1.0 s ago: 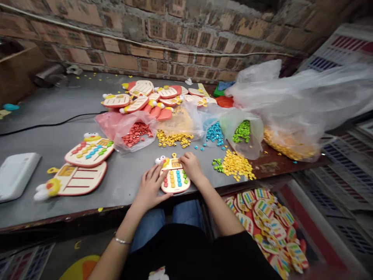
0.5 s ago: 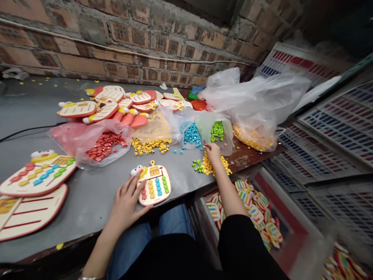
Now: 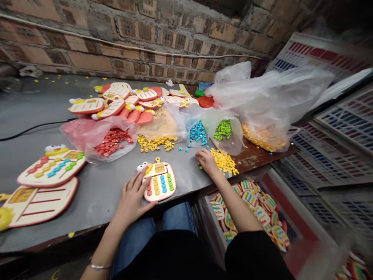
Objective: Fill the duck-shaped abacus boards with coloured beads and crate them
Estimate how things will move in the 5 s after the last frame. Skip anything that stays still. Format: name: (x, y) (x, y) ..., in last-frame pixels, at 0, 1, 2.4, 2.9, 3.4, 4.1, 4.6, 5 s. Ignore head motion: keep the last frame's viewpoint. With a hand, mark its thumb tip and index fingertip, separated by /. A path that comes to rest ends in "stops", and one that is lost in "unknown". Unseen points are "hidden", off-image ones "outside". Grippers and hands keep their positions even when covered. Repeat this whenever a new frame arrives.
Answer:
duck-shaped abacus board: (159, 182) (159, 182) (161, 190) hidden hidden hidden hidden hidden
duck-shaped abacus board: hidden hidden hidden hidden hidden (142, 117) (147, 162) (150, 179)
green bead: (197, 158) (171, 164) (171, 184) hidden hidden hidden hidden hidden
left hand: (154, 198)/(151, 177) (155, 200)/(151, 177) (156, 210)/(152, 178) (153, 202)/(148, 179) (148, 198)/(148, 180) (146, 193)/(144, 179) (147, 195)/(136, 178) (147, 192)/(136, 174)
right hand: (197, 155)/(195, 157) (171, 165)/(171, 167) (163, 169)/(163, 175) unknown

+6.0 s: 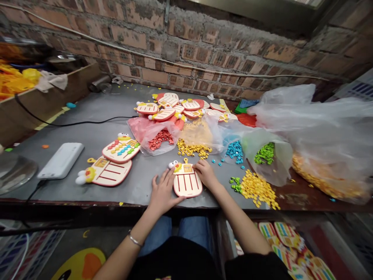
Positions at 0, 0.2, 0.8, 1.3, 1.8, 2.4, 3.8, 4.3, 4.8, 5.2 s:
red bead: (194, 166) (193, 168) (175, 173) (175, 189) stops
red bead: hidden hidden hidden hidden (178, 146) (194, 167) (184, 154) (179, 176) (176, 180) (174, 184)
left hand: (182, 194)/(178, 172) (183, 194)/(177, 171) (182, 196)/(176, 171) (182, 197)/(174, 169) (182, 195)/(175, 170) (182, 194)/(175, 170) (184, 201)/(183, 174) (181, 198)/(179, 186) (181, 198)/(178, 176) (181, 198)/(178, 179)
right hand: (193, 166)/(192, 170) (194, 170)/(193, 174) (177, 175)/(173, 173) (171, 145)/(168, 144) (177, 149)/(177, 147) (194, 169)/(192, 171) (186, 156)/(181, 156) (181, 177)/(176, 179) (182, 178)/(176, 179) (196, 173)/(193, 170)

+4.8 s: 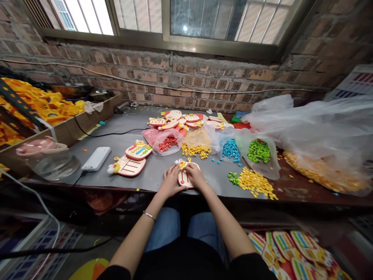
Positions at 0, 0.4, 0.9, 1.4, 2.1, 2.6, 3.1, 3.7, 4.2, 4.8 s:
red bead: hidden hidden hidden hidden (191, 163) (191, 163) hidden hidden hidden (179, 173)
left hand: (186, 188)/(183, 169) (186, 188)/(183, 172) (185, 187)/(183, 177) (186, 188)/(184, 177) (185, 187)/(182, 169) (184, 185)/(181, 168) (182, 161)/(184, 156) (179, 161)/(180, 160) (180, 164)/(180, 161) (180, 169)/(181, 161)
right hand: (186, 171)/(181, 172) (196, 165)/(194, 163) (198, 164)/(197, 165) (196, 164)/(194, 165) (193, 167)/(191, 164) (191, 167)/(190, 165) (183, 168)/(187, 162) (181, 166)/(187, 164) (181, 165)/(188, 164) (180, 149)/(180, 150)

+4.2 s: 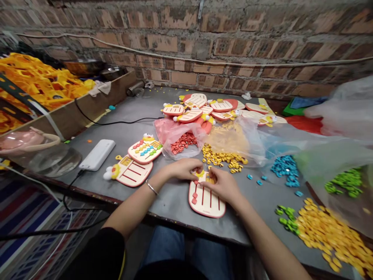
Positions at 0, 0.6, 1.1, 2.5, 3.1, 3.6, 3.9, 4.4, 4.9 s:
yellow bead: hidden hidden hidden hidden hidden hidden hidden (217, 164) (216, 174)
left hand: (197, 179)/(199, 175) (197, 187)/(200, 175) (198, 187)/(200, 174) (201, 174)/(197, 170) (201, 176)/(198, 171) (201, 175)/(198, 172) (201, 177)/(199, 171) (196, 183)/(201, 172) (193, 178)/(198, 167)
right hand: (199, 181)/(209, 179) (200, 158)/(200, 157) (184, 143)/(179, 144) (202, 184)/(203, 185) (206, 190)/(198, 186) (206, 192)/(197, 187) (220, 166)/(216, 164) (220, 168)/(216, 168) (215, 178)/(216, 181)

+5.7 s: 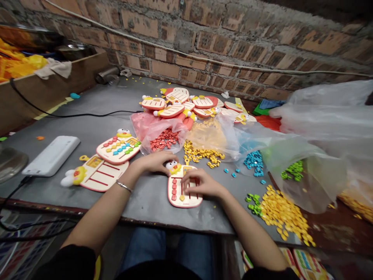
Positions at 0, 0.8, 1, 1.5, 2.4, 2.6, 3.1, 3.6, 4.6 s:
yellow bead: hidden (197, 159) (196, 165) (195, 171) (183, 190) stops
yellow bead: hidden hidden hidden hidden hidden hidden (196, 166) (189, 171) (184, 184)
right hand: (184, 186)/(182, 180) (201, 159)/(196, 159) (196, 165)/(192, 164) (195, 175)/(188, 168) (191, 166)/(186, 161) (194, 166)/(191, 165) (196, 168)/(193, 167) (190, 175)/(186, 174) (198, 163)/(196, 163)

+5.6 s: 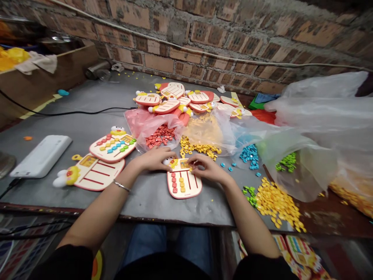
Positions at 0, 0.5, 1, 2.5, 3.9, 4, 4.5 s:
yellow bead: (189, 164) (181, 175) stops
blue bead: hidden hidden hidden hidden (187, 171) (189, 181) (189, 184)
right hand: (190, 171)/(186, 166) (181, 175)/(179, 172) (222, 166)/(219, 161) (213, 169)/(211, 164) (189, 173)/(187, 175) (189, 181)/(189, 181) (231, 164)/(229, 161)

